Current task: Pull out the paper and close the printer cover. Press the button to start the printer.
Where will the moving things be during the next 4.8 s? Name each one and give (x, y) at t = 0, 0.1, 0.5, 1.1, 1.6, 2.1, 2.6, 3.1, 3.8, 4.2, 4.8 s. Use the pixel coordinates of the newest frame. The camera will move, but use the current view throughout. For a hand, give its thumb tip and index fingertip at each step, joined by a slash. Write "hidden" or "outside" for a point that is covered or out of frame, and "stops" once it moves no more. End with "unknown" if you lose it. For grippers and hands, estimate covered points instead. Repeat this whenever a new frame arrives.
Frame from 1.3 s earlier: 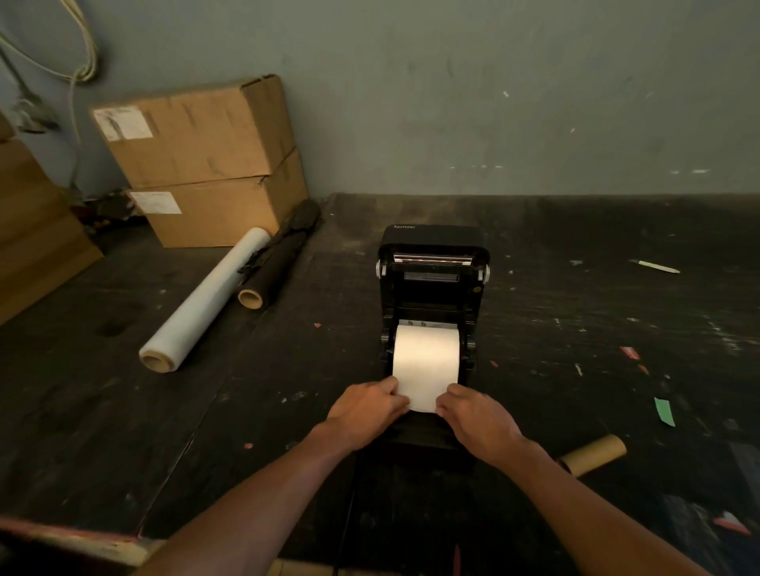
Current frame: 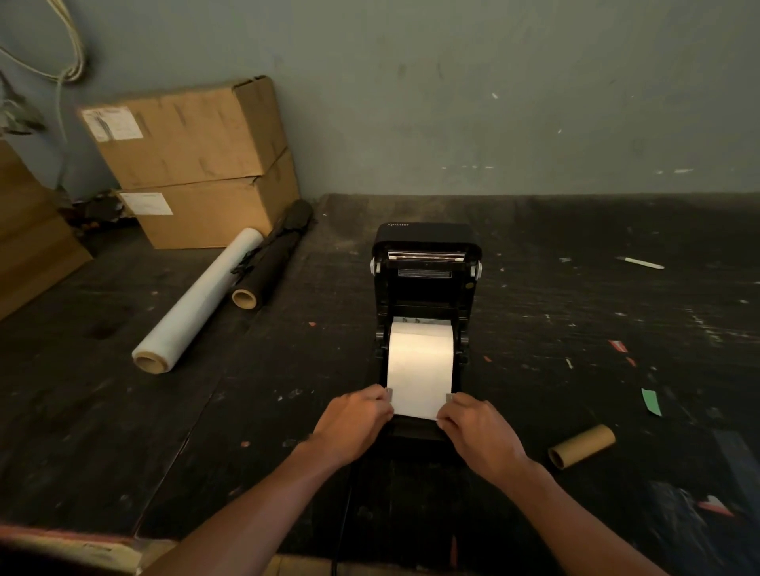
white label paper: (420, 373) (420, 374) (419, 374) (417, 396) (417, 410) (416, 419) (412, 416) (410, 440) stops
black printer cover: (426, 261) (426, 261) (426, 261) (426, 261) (426, 261) (426, 261) (426, 261) (426, 260) (419, 300) (422, 339) (422, 355)
left hand: (391, 408)/(394, 410) (391, 414)/(395, 413) (389, 415)/(393, 414) (385, 448)/(389, 444) (383, 466)/(389, 463) (380, 477)/(385, 476) (381, 411)/(389, 392) (417, 236)/(393, 215) (396, 286)/(379, 263) (401, 365)/(366, 330) (395, 337)/(364, 327)
right hand: (437, 415)/(429, 412) (436, 418)/(429, 416) (437, 420)/(430, 418) (440, 451)/(432, 446) (440, 471)/(433, 471) (436, 484)/(430, 484) (447, 389)/(438, 376) (447, 233)/(465, 221) (467, 282)/(483, 267) (459, 357)/(485, 334) (454, 350)/(482, 330)

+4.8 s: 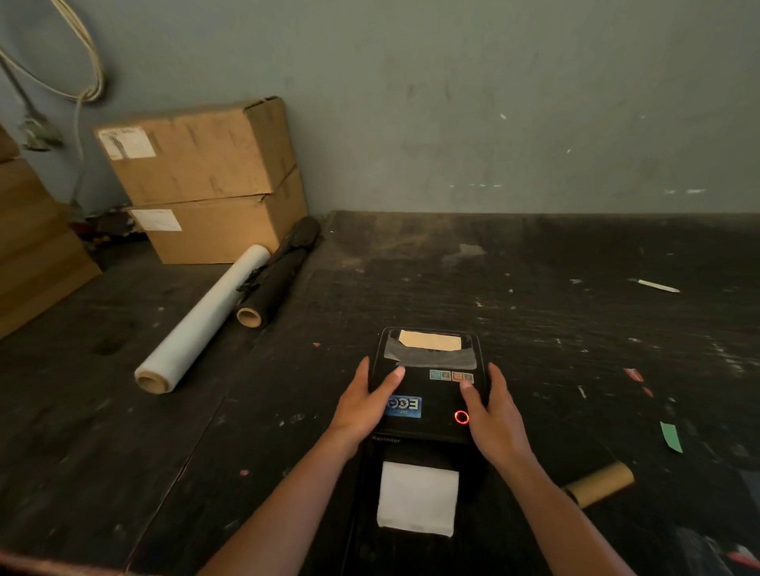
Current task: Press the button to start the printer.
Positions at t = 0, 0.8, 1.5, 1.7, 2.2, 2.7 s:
left hand: (401, 365)/(369, 352) (402, 379)/(381, 360) stops
right hand: (461, 380)/(491, 359) (465, 396)/(488, 366) stops

